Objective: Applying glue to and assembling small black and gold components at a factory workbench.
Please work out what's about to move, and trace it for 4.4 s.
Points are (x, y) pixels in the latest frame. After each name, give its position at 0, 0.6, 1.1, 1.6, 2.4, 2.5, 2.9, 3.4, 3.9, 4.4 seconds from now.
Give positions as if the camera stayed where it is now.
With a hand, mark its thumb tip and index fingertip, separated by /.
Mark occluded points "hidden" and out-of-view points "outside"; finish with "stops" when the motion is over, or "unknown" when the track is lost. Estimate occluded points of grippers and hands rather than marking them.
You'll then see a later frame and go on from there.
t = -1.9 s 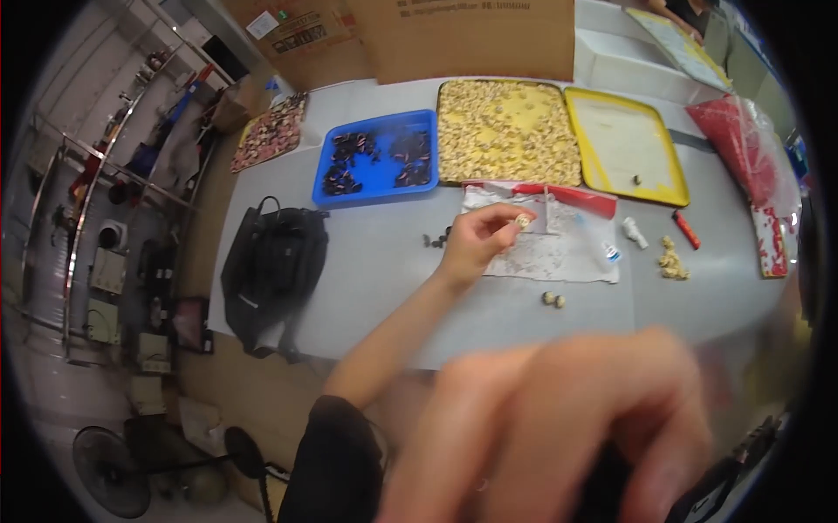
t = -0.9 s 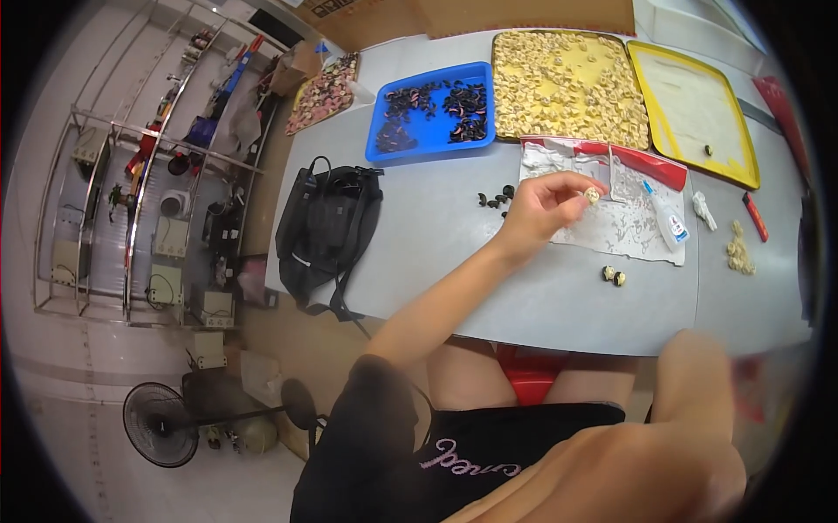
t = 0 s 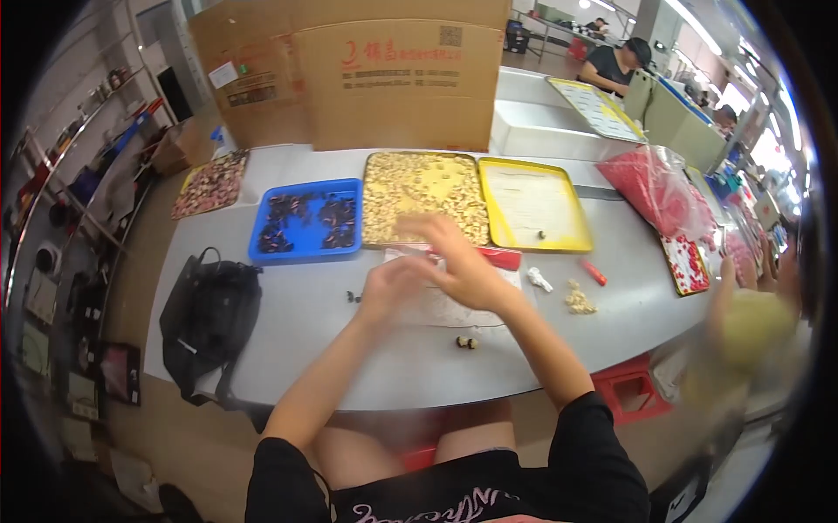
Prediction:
black and gold assembled piece: (437, 273) (427, 268) (430, 272) (420, 264) (423, 268) (422, 270) (450, 277) (458, 331) stops
white glue bottle with blue nozzle: (507, 292) (507, 292) (507, 292) (507, 292) (507, 292) (507, 292) (507, 292) (507, 292) (505, 294) (509, 214)
left hand: (414, 269)/(426, 262) (421, 271)/(433, 264) (424, 273)/(436, 266) (420, 270)/(421, 260) (425, 279)/(417, 268) (426, 280)/(416, 269) (413, 279)/(415, 245) (359, 267)/(351, 254) (350, 303)/(351, 297) (356, 288)/(361, 279)
right hand: (409, 264)/(400, 232) (434, 278)/(422, 261) (439, 275)/(421, 262) (433, 269)/(423, 251) (429, 277)/(432, 255) (429, 278)/(432, 255) (455, 287)/(456, 276) (488, 304)/(507, 278) (507, 310)/(515, 284) (495, 222)/(500, 206)

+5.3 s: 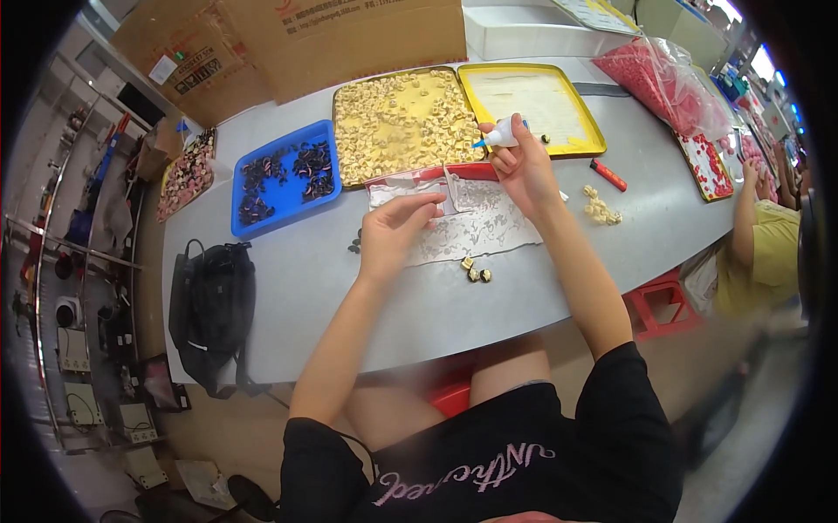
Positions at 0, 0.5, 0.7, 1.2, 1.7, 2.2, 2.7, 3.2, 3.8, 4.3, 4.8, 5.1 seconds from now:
white glue bottle with blue nozzle: (503, 133) (499, 146) (496, 150) (488, 156) (478, 167) (476, 168) (478, 167) stops
left hand: (432, 209)/(437, 196) (440, 216)/(444, 197) (444, 221)/(450, 201) (447, 223)/(431, 189) (450, 224)/(431, 188) stops
right hand: (522, 114)/(488, 125) (517, 125)/(494, 136) (513, 128)/(493, 144) (508, 130)/(485, 147) (486, 146)/(480, 159) stops

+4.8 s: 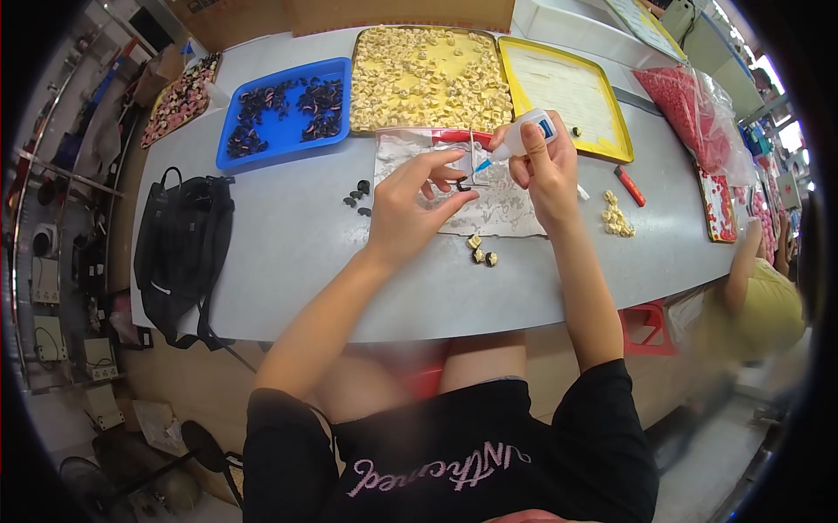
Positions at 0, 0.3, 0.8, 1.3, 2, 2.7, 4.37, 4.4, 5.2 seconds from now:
white glue bottle with blue nozzle: (521, 137) (521, 138) (545, 127) (540, 197) (536, 207) (536, 207) (536, 207) (536, 207) hidden
small black curved piece: (462, 186) (462, 185) (448, 174) (444, 169) (438, 164) (433, 170) (433, 169) (434, 168) (440, 167)
left hand: (470, 196)/(460, 154) (470, 196)/(459, 155) (457, 186)/(443, 144) (451, 178)/(440, 142) (440, 174)/(432, 137) (439, 178)/(430, 143) (443, 175)/(434, 136) (443, 177)/(434, 137) (444, 177)/(429, 141)
right hand: (531, 118)/(520, 128) (528, 121)/(518, 130) (562, 107)/(547, 113) (537, 211)/(549, 193) outside outside (603, 189)/(610, 184) (602, 187)/(610, 180) (463, 173)/(463, 156)

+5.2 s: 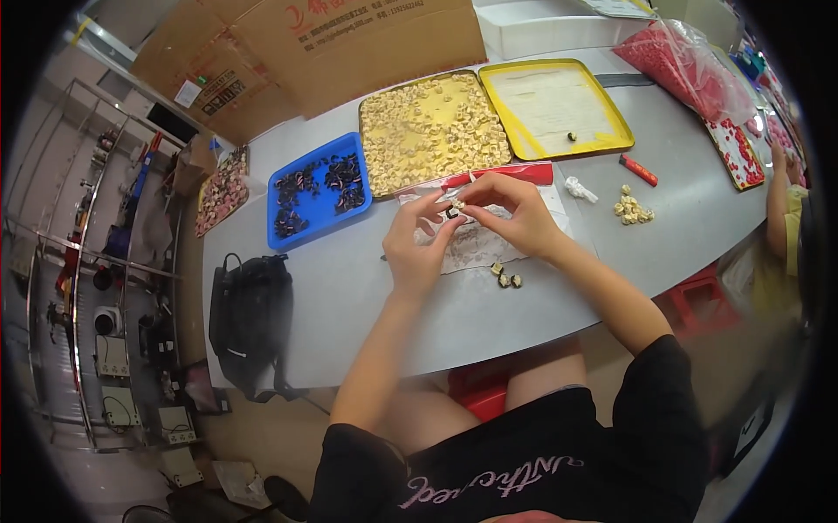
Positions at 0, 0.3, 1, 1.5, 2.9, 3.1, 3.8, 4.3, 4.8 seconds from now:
small black curved piece: (452, 213) (450, 214) (460, 226) (470, 230) (499, 265) (499, 264) (474, 237) (478, 228) hidden
small gold piece: (458, 205) (459, 208) (467, 222) (474, 230) (502, 263) (501, 262) (475, 233) (479, 225) (475, 238)
left hand: (459, 220)/(436, 194) (458, 222)/(433, 197) (468, 231)/(452, 212) (474, 236)/(459, 217) (501, 263)/(480, 230) (499, 262)/(473, 224) (473, 240)/(450, 198) (467, 233)/(455, 204) (466, 242)/(456, 224)
right hand: (471, 213)/(467, 198) (473, 216)/(468, 200) (473, 223)/(469, 215) (478, 228)/(474, 202) (508, 269)/(497, 220) (504, 266)/(488, 224) (480, 243)/(466, 228) (481, 242)/(469, 221) (476, 248)/(467, 236)

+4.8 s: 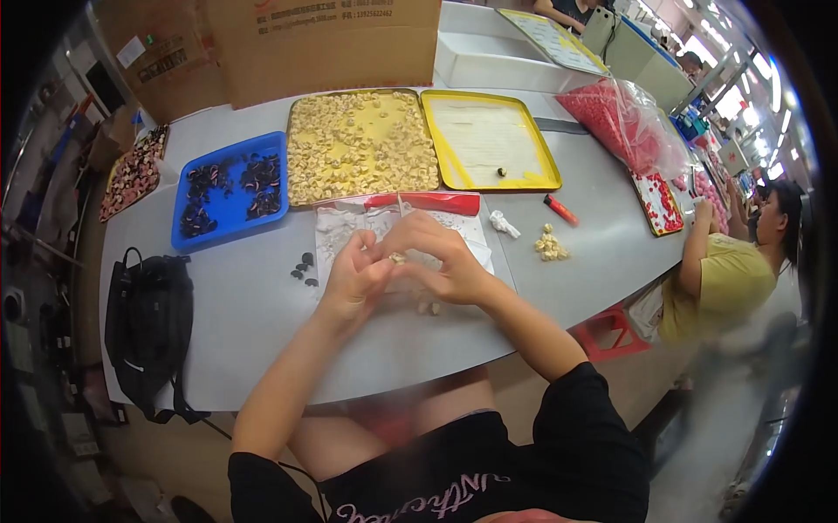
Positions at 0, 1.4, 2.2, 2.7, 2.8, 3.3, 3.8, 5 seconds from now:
white glue bottle with blue nozzle: hidden (441, 239) (441, 239) (441, 239) (441, 239) (456, 235) (454, 158) (422, 177)
small gold piece: (397, 259) (415, 231) (401, 276) stops
left hand: (390, 263)/(377, 243) (371, 231)/(373, 232) (288, 279)/(283, 254) (297, 277)/(295, 267) (294, 275)/(294, 265) (297, 273)/(296, 264) (297, 271)/(290, 264) (374, 235)/(377, 219)
right hand: (398, 270)/(391, 256) (408, 246)/(413, 234) (467, 201)/(484, 194) (531, 194)/(535, 188) (503, 212)/(505, 201) (467, 255)/(474, 234) (455, 179)/(458, 163) (427, 182)/(423, 169)

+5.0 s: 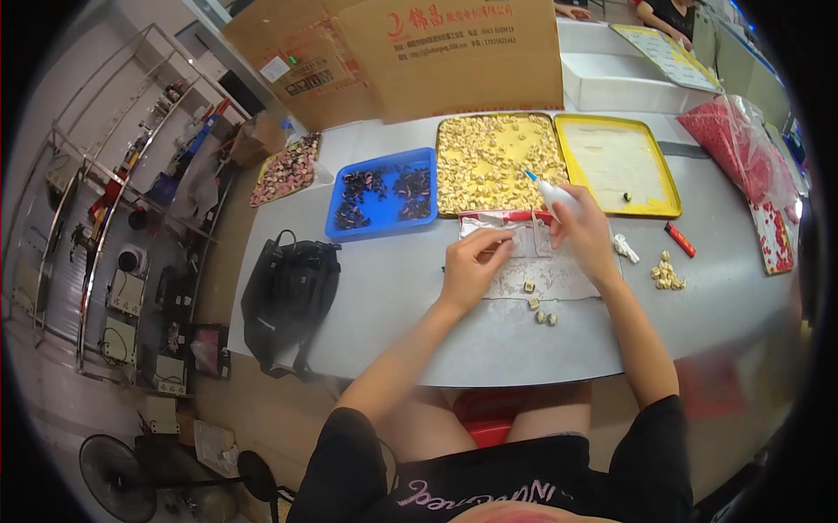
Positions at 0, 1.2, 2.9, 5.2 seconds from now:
left hand: (509, 247)/(512, 234) (512, 254)/(516, 238) (516, 263)/(504, 234) (519, 267)/(506, 234)
right hand: (557, 204)/(555, 191) (593, 181)/(571, 185) (562, 202)/(556, 207) (564, 200)/(561, 207)

